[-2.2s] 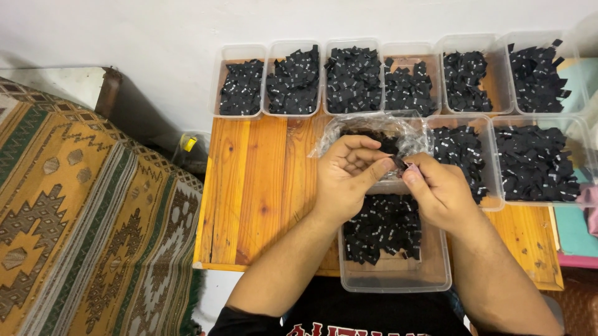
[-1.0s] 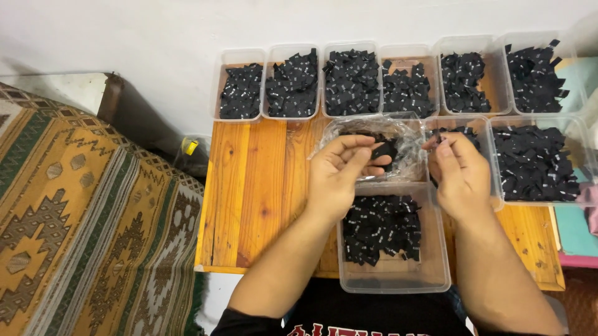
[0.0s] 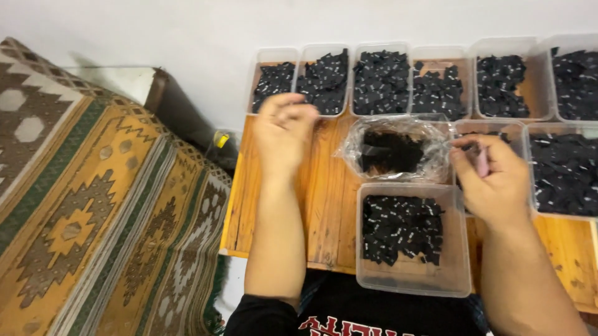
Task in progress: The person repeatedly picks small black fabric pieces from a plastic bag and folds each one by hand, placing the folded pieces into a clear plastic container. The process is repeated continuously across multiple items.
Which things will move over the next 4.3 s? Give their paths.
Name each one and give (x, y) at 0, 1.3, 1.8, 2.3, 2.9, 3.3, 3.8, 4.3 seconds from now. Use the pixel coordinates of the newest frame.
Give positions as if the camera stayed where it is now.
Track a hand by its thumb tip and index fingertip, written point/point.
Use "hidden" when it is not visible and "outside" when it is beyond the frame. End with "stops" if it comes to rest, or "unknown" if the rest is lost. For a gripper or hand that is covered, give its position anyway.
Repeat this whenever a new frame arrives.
pink thread snips: (482, 161) outside outside (528, 167) (460, 188) (454, 185) (467, 165) (457, 166)
small black fabric label: hidden hidden hidden (417, 202) (421, 186) (424, 181) (421, 164) (425, 162)
left hand: (317, 112)/(303, 99) (390, 219)/(395, 230) (383, 217)/(395, 230) (410, 211)/(430, 196) (416, 187)/(423, 164) (423, 185)/(424, 171) (415, 161)/(416, 155) (417, 164)/(421, 156)
right hand: (456, 152)/(456, 142) (594, 151)/(587, 163) (590, 142)/(585, 123) (504, 161)/(501, 132) (427, 190)/(428, 187) (430, 183)/(429, 184) (430, 164)/(431, 159) (428, 162)/(429, 163)

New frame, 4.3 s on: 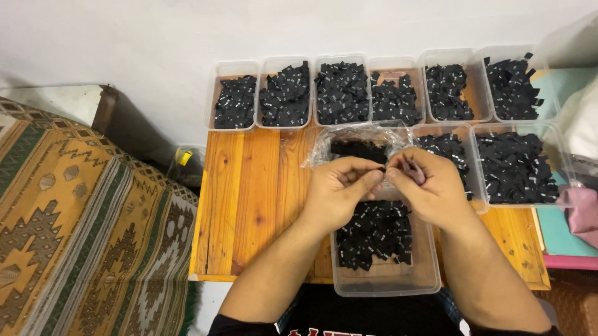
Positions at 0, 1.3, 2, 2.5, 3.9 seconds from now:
pink thread snips: (413, 171) (393, 174) stops
right hand: (388, 169)/(388, 169) (388, 174)/(380, 180) (396, 175)/(387, 181) (390, 177)/(382, 181) (388, 177)/(382, 185)

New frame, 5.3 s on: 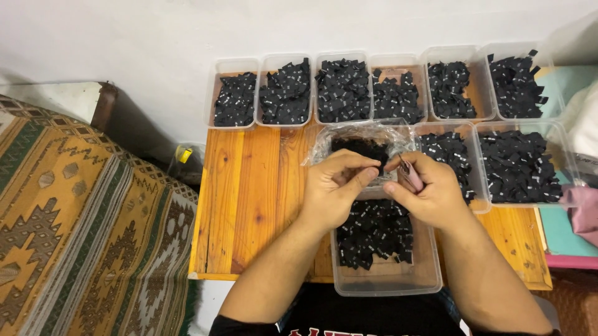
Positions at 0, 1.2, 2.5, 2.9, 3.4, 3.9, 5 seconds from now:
pink thread snips: (411, 176) (427, 169) (397, 178) (398, 178) (400, 181) stops
right hand: (387, 182)/(390, 168) (400, 170)/(401, 167) (389, 178)/(383, 176) stops

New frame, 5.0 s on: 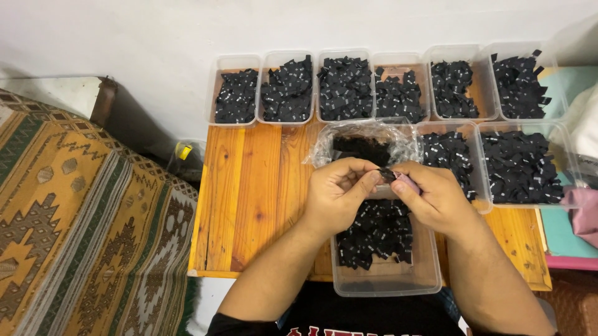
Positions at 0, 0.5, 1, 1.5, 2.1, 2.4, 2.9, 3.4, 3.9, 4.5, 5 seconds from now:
pink thread snips: (404, 181) (404, 181) (403, 180) (403, 182) (402, 182) (401, 183) (399, 180) (398, 172) (413, 163) (416, 176) (425, 162)
small black fabric label: (385, 174) (385, 173) (385, 174) (384, 175) (384, 177) (384, 177) (383, 175) (381, 171) (367, 164) (384, 175) hidden
left hand: (377, 171)/(380, 168) (379, 172)/(380, 167) (379, 173)/(381, 169) (379, 173)/(380, 169) (380, 177)/(383, 174) (376, 176)/(379, 173) (375, 176)/(378, 174) (371, 172)/(374, 171) (356, 160)/(372, 157) (379, 179)/(386, 156) (302, 131)/(303, 130)
right hand: (392, 176)/(384, 175) (394, 176)/(386, 177) (393, 177)/(385, 177) (391, 177)/(384, 178) (388, 179)/(382, 177) (390, 178)/(383, 178) (387, 175)/(380, 176) (390, 170)/(384, 173) (402, 165)/(404, 144) (391, 175)/(393, 172) (409, 165)/(416, 137)

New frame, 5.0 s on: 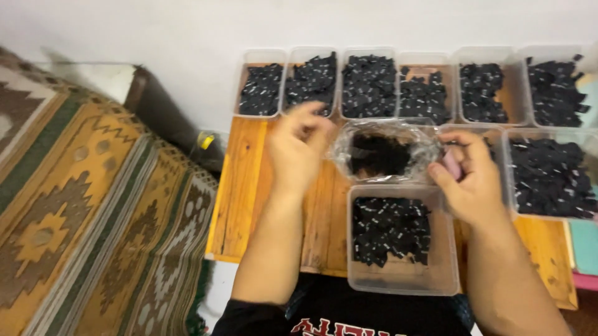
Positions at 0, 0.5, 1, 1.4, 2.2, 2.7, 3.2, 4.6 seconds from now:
pink thread snips: (451, 163) (439, 158) (443, 156) (442, 157) (444, 159) (443, 157) (448, 156) (519, 164)
left hand: (327, 124)/(328, 123) (258, 110)/(254, 98) (254, 104)/(256, 108) (261, 105)/(265, 105) (229, 98)/(236, 92) (238, 102)/(249, 102) (233, 94)/(247, 95) (426, 193)/(436, 184)
right hand: (434, 166)/(444, 138) (429, 164)/(442, 141) (432, 160)/(439, 132) (431, 161)/(439, 134) (430, 162)/(437, 133) (428, 157)/(439, 130) (432, 157)/(443, 130) (475, 159)/(479, 155)

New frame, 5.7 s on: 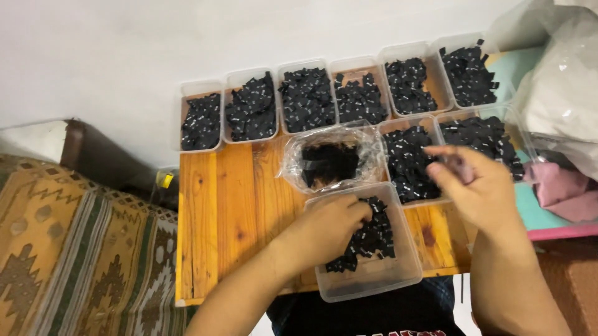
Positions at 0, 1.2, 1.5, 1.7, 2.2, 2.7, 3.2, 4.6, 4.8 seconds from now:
pink thread snips: (461, 169) (398, 166) (395, 173) (391, 177) (386, 174) (391, 178) (393, 183) (368, 178) (366, 185)
small black fabric label: hidden (356, 166) (352, 172) (355, 178) (349, 176) (347, 179) (353, 184) (306, 163) (335, 175)
left hand: (354, 222)/(365, 222) (350, 178)/(348, 164) (348, 180)/(341, 169) (351, 181)/(347, 171) (347, 182)/(344, 170) (341, 179)/(335, 171) (351, 187)/(348, 179) (302, 166)/(304, 161) (332, 176)/(330, 170)
right hand: (433, 168)/(428, 154) (371, 171)/(370, 165) (367, 176)/(364, 171) (361, 180)/(361, 174) (368, 174)/(359, 166) (364, 184)/(363, 171) (358, 188)/(354, 182) (365, 182)/(356, 169) (357, 185)/(352, 179)

